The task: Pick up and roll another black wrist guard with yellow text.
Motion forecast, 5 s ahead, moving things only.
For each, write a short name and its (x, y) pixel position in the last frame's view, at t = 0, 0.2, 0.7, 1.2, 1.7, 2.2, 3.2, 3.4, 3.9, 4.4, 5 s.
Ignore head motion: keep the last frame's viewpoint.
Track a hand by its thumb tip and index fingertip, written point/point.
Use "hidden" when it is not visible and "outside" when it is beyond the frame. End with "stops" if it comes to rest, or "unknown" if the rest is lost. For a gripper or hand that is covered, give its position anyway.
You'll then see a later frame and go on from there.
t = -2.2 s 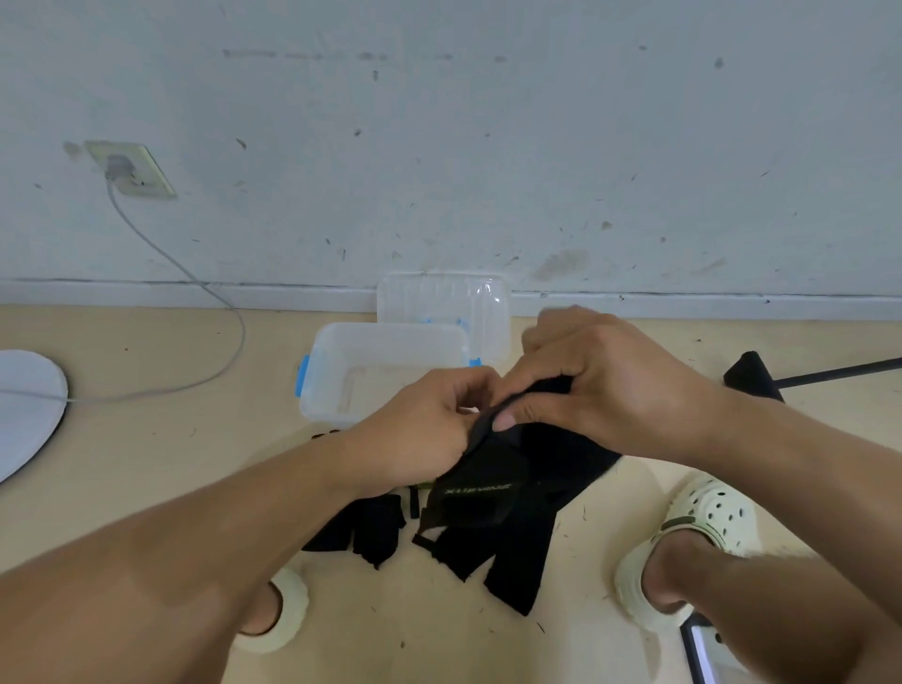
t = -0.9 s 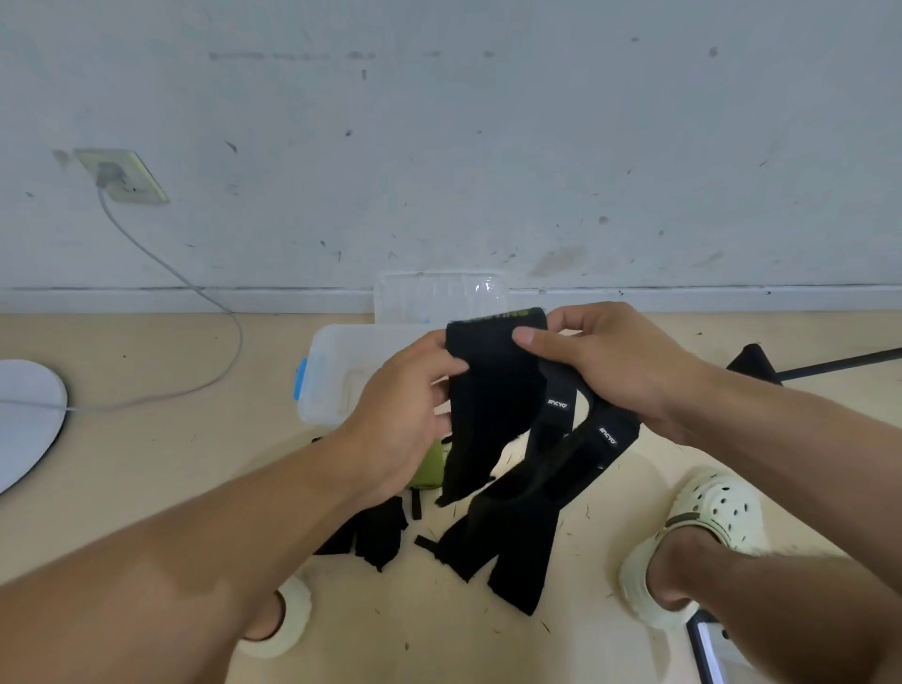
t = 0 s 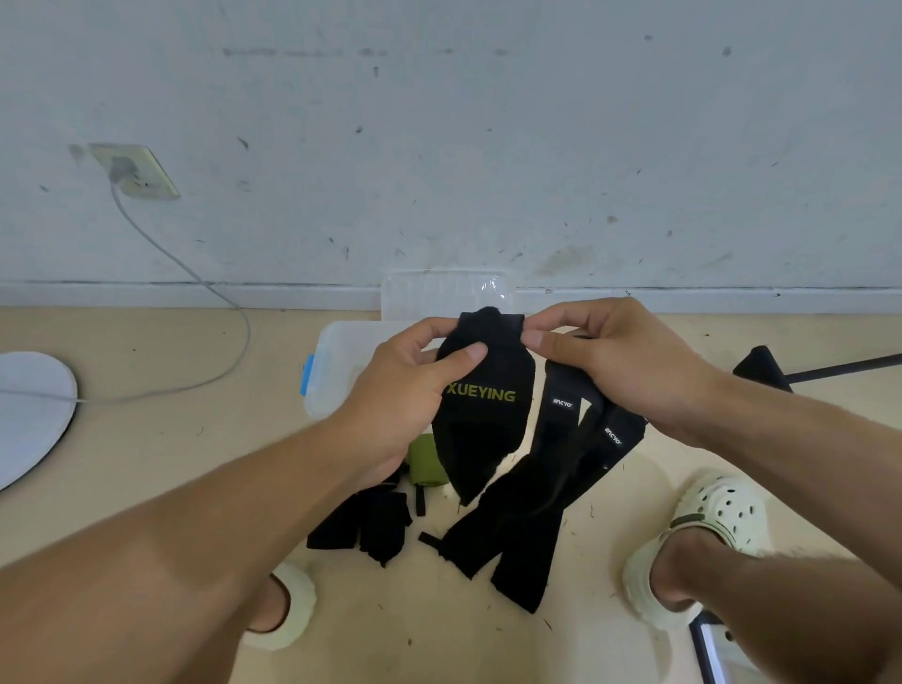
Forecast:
black wrist guard with yellow text: (485, 395) (489, 391) (494, 426) (488, 414) (501, 407) (504, 407) (500, 372) (487, 354) (515, 374) (500, 373) (498, 397)
left hand: (481, 348)/(483, 329) (486, 348)/(493, 327) (500, 364)/(515, 361) (494, 354)/(491, 326) (501, 396)/(496, 337) (503, 375)/(512, 365) (498, 324)/(497, 318) (473, 335)/(478, 314) (550, 393)/(504, 328) (526, 377)/(490, 319) (469, 325)/(378, 251)
right hand: (520, 331)/(510, 339) (524, 340)/(518, 344) (544, 328)/(528, 329) (519, 335)/(530, 303) (512, 372)/(520, 361) (514, 362)/(521, 367) (513, 338)/(525, 360) (521, 329)/(521, 335) (525, 318)/(516, 335) (523, 324)/(505, 321) (519, 339)/(511, 362)

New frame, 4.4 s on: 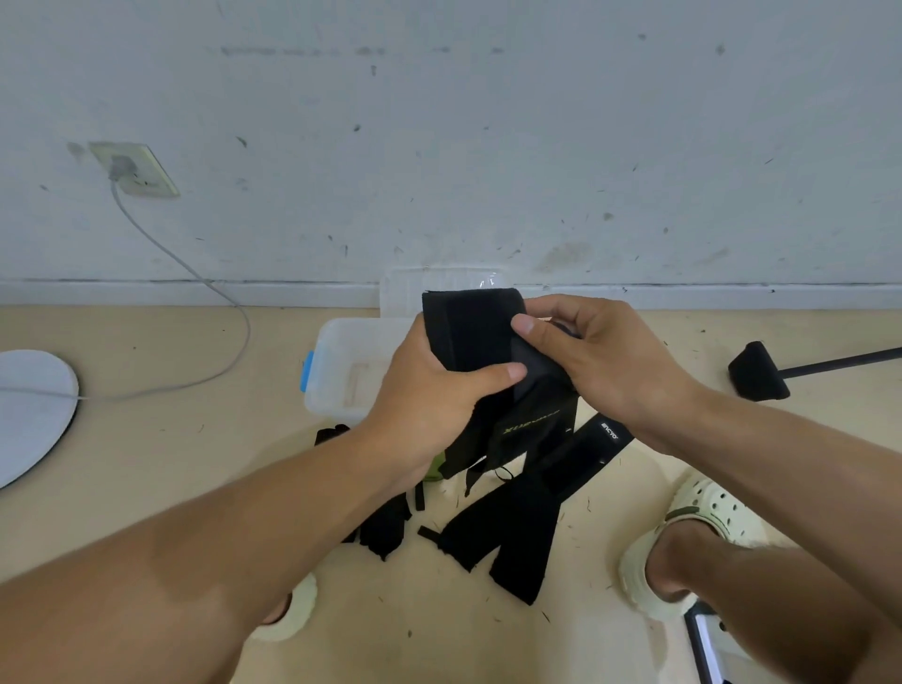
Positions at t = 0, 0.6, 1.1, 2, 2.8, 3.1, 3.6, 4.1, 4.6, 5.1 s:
black wrist guard with yellow text: (496, 367) (494, 390) (478, 377) (507, 396) (536, 380) (501, 380) (478, 361) (492, 382) (502, 391) (485, 398)
left hand: (522, 371)/(486, 314) (466, 321)/(376, 248) (473, 308)/(383, 236) (458, 331)/(394, 255) (486, 355)/(495, 348) (447, 332)/(452, 322) (436, 333)/(420, 302) (471, 339)/(466, 303) (501, 349)/(477, 320) (481, 349)/(443, 320)
right hand: (519, 319)/(501, 316) (515, 334)/(507, 356) (504, 343)/(500, 360) (520, 323)/(512, 328) (552, 294)/(531, 318) (546, 315)/(523, 313) (517, 395)/(526, 406) (514, 350)/(511, 352) (510, 349)/(542, 329) (482, 390)/(502, 393)

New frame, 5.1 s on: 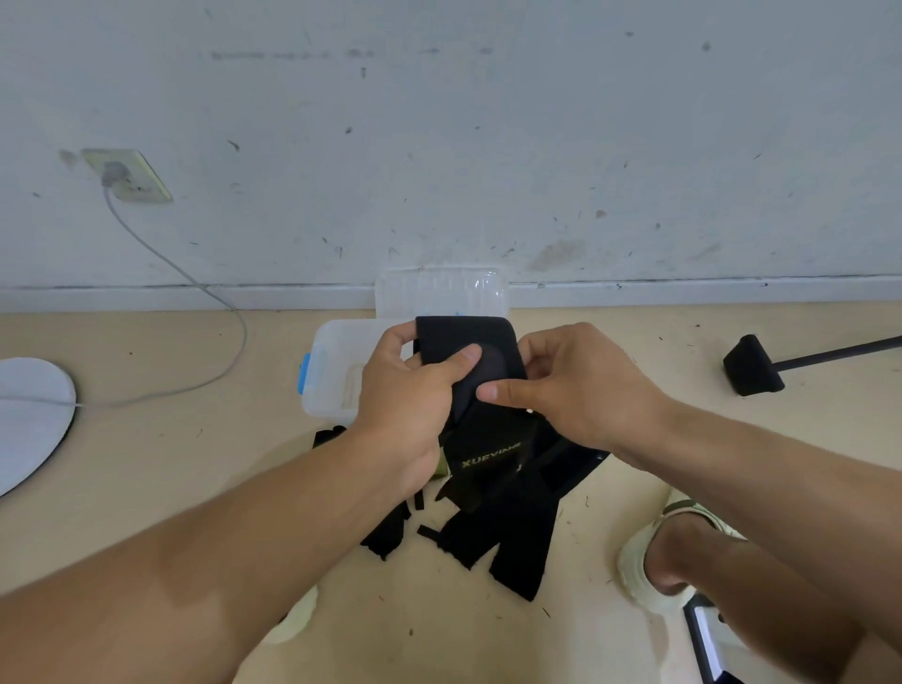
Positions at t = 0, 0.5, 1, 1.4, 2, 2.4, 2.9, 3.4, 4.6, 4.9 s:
black wrist guard with yellow text: (479, 395) (449, 432) (483, 434) (528, 399) (503, 395) (542, 376) (488, 354) (506, 357) (507, 356) (510, 370)
left hand: (474, 347)/(436, 319) (452, 312)/(435, 308) (487, 307)/(464, 274) (512, 348)/(485, 308) (427, 300)/(388, 270) (558, 367)/(521, 319) (467, 305)/(470, 300) (516, 342)/(512, 320) (498, 341)/(497, 320) (514, 352)/(505, 333)
right hand: (476, 387)/(495, 390) (476, 491)/(493, 488) (512, 443)/(512, 433) (524, 360)/(506, 358) (550, 452)/(539, 456) (539, 322)/(513, 342) (518, 377)/(497, 354) (524, 322)/(550, 302) (526, 359)/(522, 296) (527, 359)/(517, 341)

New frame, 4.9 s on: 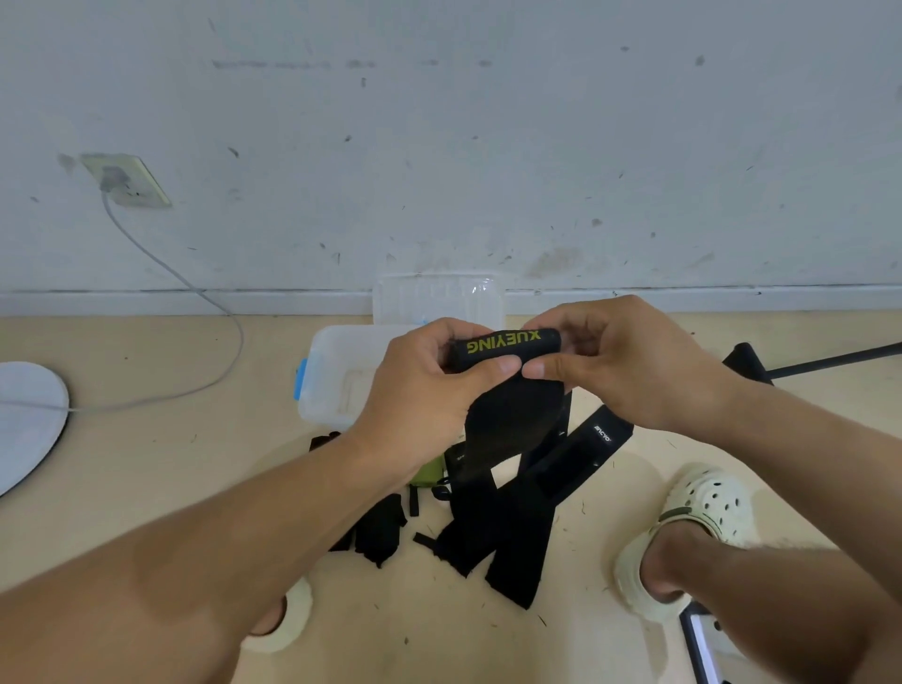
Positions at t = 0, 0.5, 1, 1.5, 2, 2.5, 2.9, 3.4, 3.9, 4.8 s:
left hand: (511, 359)/(502, 341) (499, 335)/(515, 352) (509, 348)/(500, 324) (492, 326)/(515, 345) (496, 366)/(490, 329) (513, 378)/(513, 356) (502, 329)/(516, 348) (501, 369)/(498, 333) (495, 361)/(487, 327) (482, 365)/(496, 332)
right hand: (524, 367)/(514, 349) (523, 365)/(521, 344) (530, 379)/(509, 345) (511, 367)/(517, 340) (518, 353)/(511, 325) (525, 390)/(519, 345) (522, 359)/(529, 326) (528, 360)/(521, 317) (522, 364)/(513, 327) (529, 350)/(517, 323)

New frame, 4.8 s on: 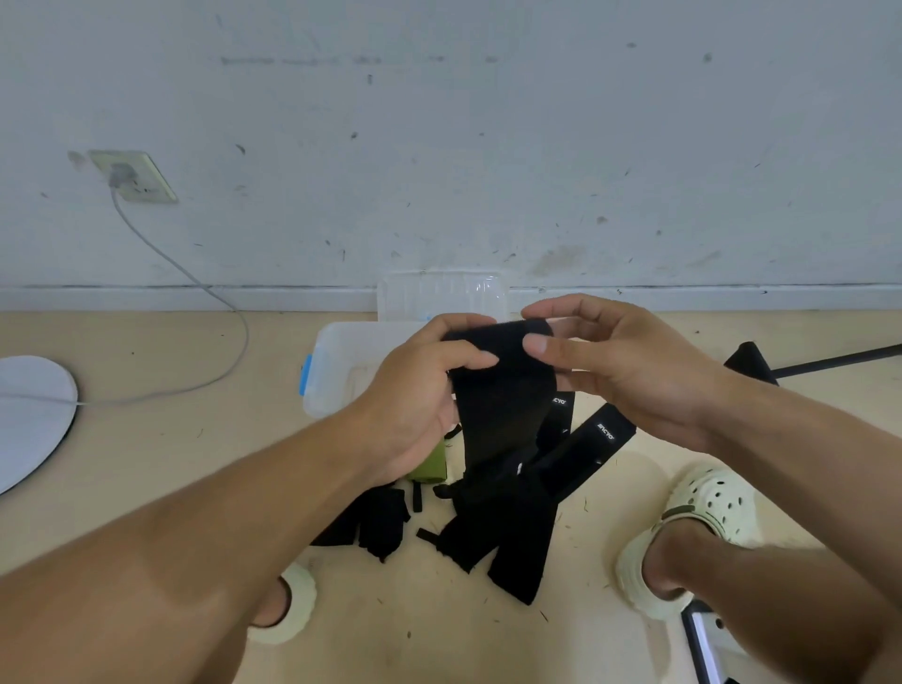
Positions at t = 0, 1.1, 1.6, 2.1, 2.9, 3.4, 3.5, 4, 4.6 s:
left hand: (487, 361)/(501, 329) (490, 334)/(512, 343) (513, 359)/(497, 322) (497, 335)/(513, 341) (500, 332)/(512, 342) (511, 363)/(500, 331) (512, 349)/(507, 334) (515, 372)/(500, 333) (532, 383)/(514, 330)
right hand: (534, 346)/(522, 319) (530, 384)/(519, 328) (528, 374)/(515, 334) (525, 385)/(521, 328) (531, 376)/(522, 323) (533, 369)/(522, 326) (535, 377)/(521, 326) (534, 366)/(507, 332) (532, 372)/(509, 315)

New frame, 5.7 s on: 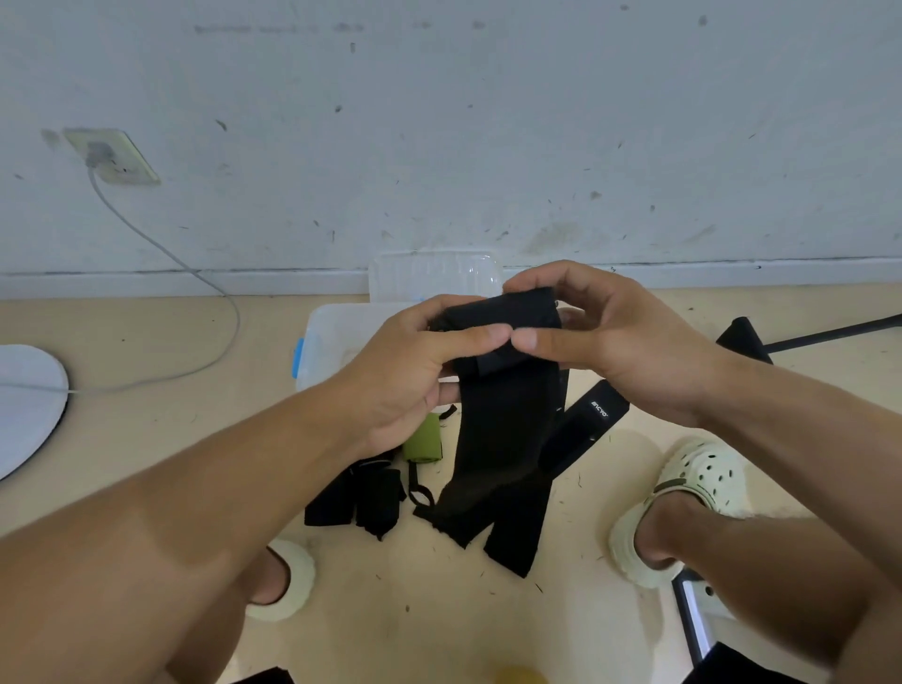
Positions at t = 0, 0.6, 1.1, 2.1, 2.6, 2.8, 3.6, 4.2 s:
black wrist guard with yellow text: (505, 361) (494, 360) (488, 364) (492, 356) (484, 361) (485, 358) stops
left hand: (504, 334)/(504, 315) (492, 379)/(498, 296) (492, 366)/(498, 297) (494, 318)/(493, 311) (489, 333)/(476, 292) (495, 356)/(485, 292) (505, 356)/(489, 292) (498, 333)/(487, 299)
right hand: (519, 340)/(507, 298) (528, 343)/(506, 296) (526, 378)/(499, 310) (522, 350)/(507, 306) (528, 345)/(500, 294) (519, 335)/(487, 319) (525, 326)/(503, 307) (528, 321)/(505, 302)

